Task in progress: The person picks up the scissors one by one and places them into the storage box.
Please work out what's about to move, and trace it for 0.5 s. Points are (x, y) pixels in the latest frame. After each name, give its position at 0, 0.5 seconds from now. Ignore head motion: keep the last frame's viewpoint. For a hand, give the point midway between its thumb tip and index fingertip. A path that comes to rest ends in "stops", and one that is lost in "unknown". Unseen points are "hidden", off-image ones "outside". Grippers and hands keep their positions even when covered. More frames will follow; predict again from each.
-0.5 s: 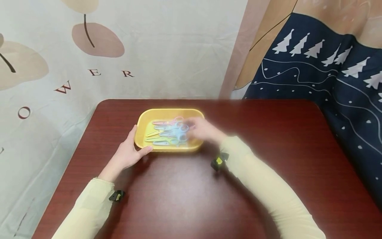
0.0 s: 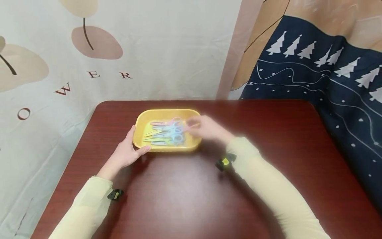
right hand: (181, 127) (207, 124)

